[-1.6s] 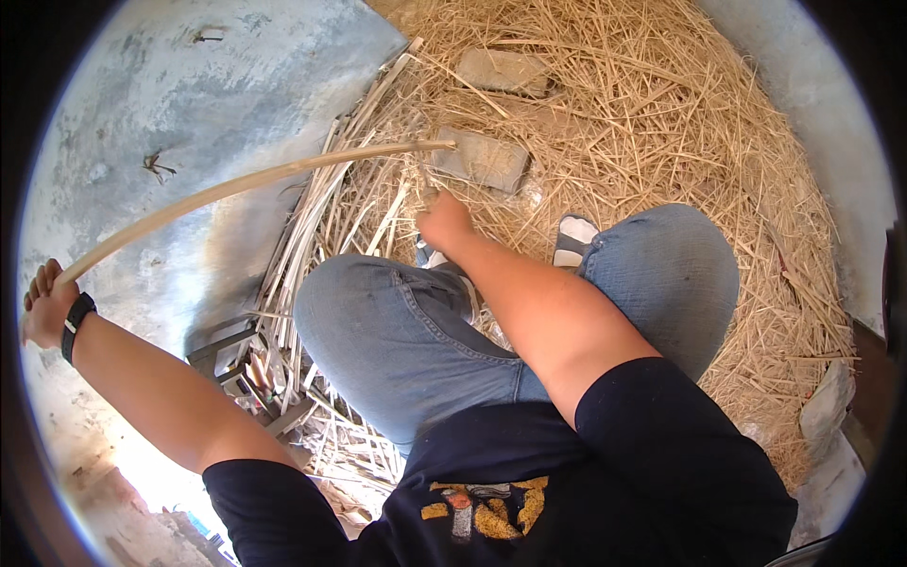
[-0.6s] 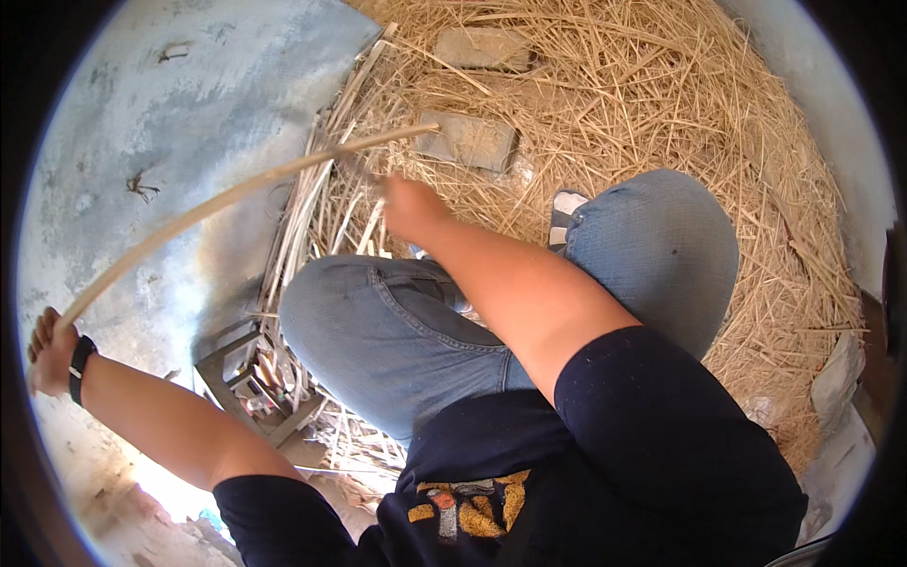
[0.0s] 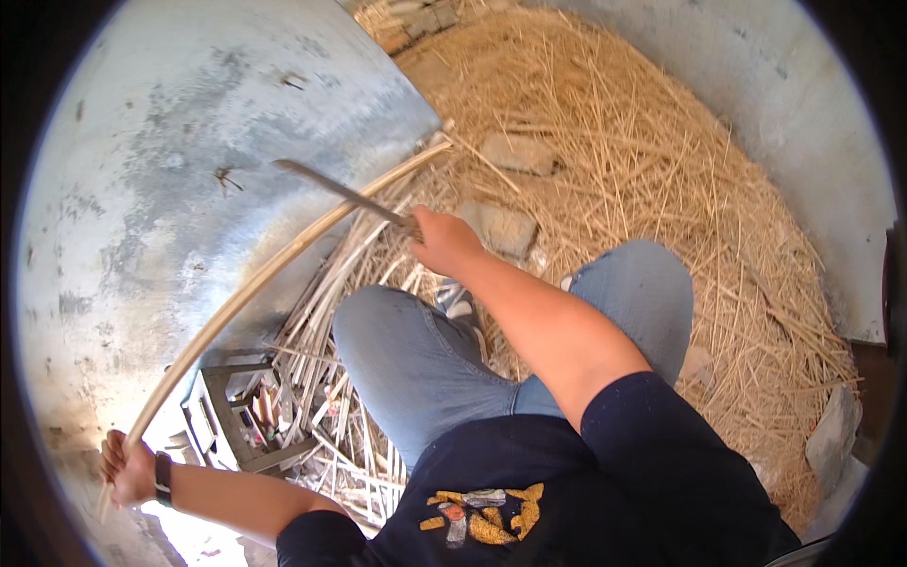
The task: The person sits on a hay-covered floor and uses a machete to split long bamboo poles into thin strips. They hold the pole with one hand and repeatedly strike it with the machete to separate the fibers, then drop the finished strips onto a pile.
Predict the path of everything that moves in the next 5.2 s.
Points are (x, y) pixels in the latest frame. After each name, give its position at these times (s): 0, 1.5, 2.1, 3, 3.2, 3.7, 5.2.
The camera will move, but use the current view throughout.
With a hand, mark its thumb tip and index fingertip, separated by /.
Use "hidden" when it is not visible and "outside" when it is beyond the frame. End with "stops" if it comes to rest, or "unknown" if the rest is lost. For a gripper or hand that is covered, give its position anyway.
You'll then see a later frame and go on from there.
long bamboo strip: (255, 283) (237, 262) (246, 268) (244, 274) (247, 291) (241, 273) (242, 311)
machete with wooden handle: (357, 198) (357, 157) (351, 172) (443, 116) (450, 98) (450, 110) (361, 147)
left hand: (108, 503)/(108, 474) (165, 551)/(161, 537) (164, 546)/(162, 538) (164, 558)/(161, 546) (172, 564)/(164, 542) (170, 563)/(168, 551) outside
right hand: (417, 245)/(418, 222) (446, 184)/(445, 163) (442, 189)/(439, 172) (477, 151)/(480, 130) (499, 160)/(508, 147) (492, 154)/(493, 144) (447, 187)/(446, 160)

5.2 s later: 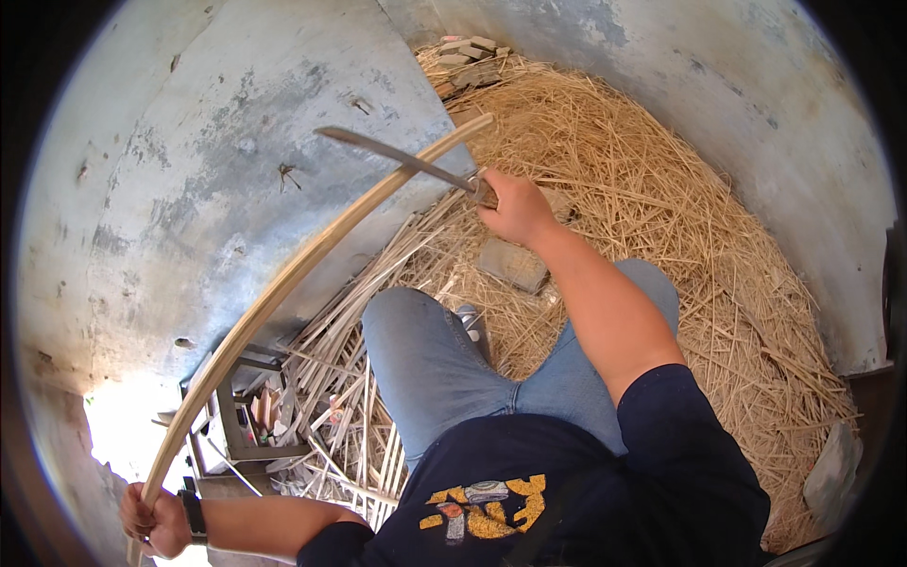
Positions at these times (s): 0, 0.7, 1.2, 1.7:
long bamboo strip: (276, 292) (334, 243) (363, 196) (338, 169)
machete with wooden handle: (418, 164) (520, 106) (442, 150) (408, 187)
left hand: (133, 543)/(141, 533) (118, 277)/(165, 267) (162, 130)/(173, 146) (169, 110)/(179, 122)
right hand: (481, 207)/(483, 186) (528, 149)/(535, 139) (463, 208)/(465, 199) (444, 242)/(445, 235)

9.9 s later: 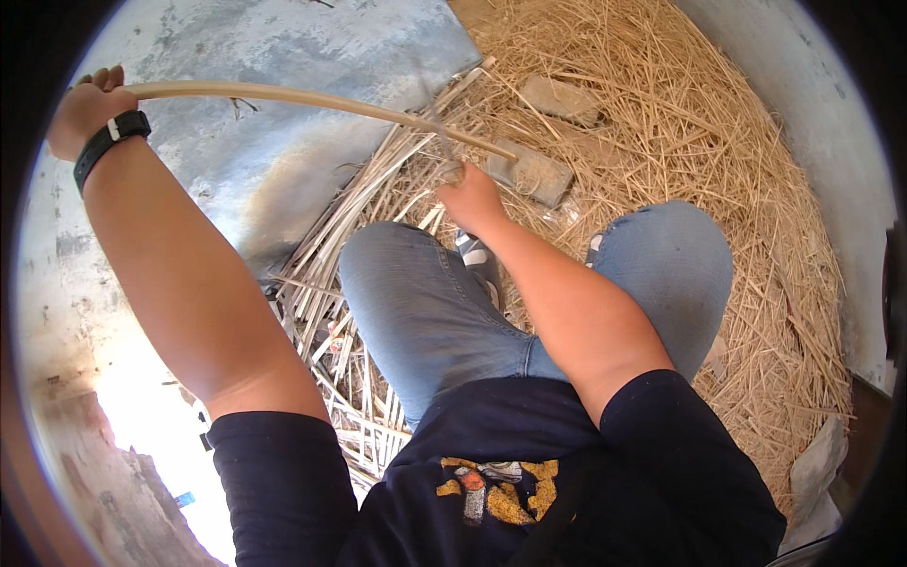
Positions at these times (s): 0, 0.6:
long bamboo strip: (312, 98) (280, 96)
machete with wooden handle: (441, 139) (393, 116)
right hand: (438, 191)/(445, 180) (406, 192)/(415, 176)

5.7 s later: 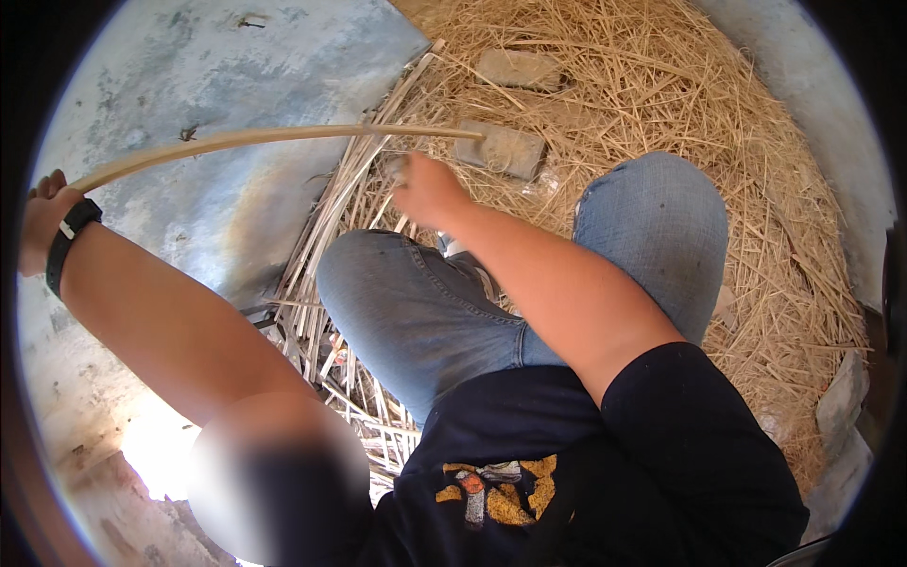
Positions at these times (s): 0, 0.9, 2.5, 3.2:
machete with wooden handle: (385, 149) (409, 140) (447, 150) (411, 149)
right hand: (399, 191)/(405, 173) (404, 186)/(409, 175) (424, 187)/(430, 187) (401, 191)/(410, 179)

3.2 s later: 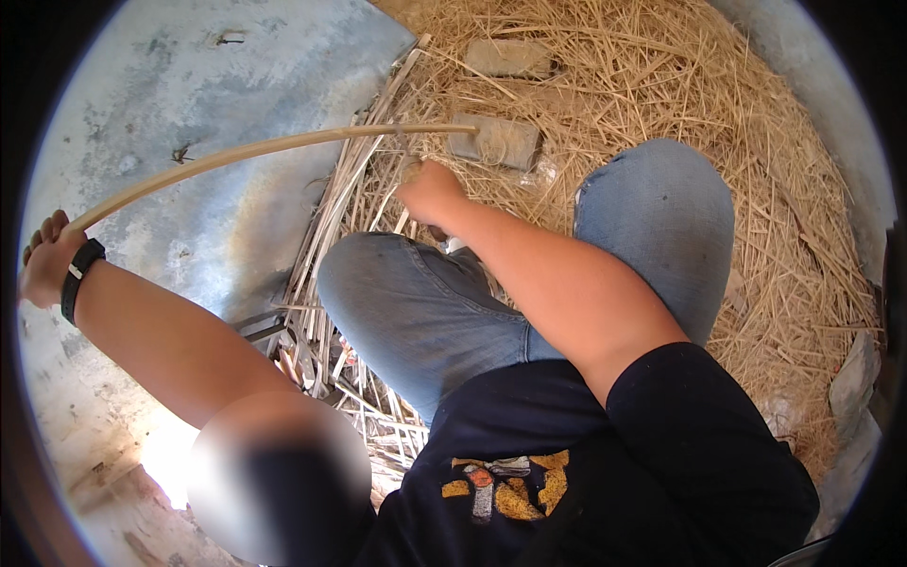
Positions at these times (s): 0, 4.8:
machete with wooden handle: (404, 146) (395, 174)
right hand: (396, 190)/(405, 176) (412, 203)/(415, 182)

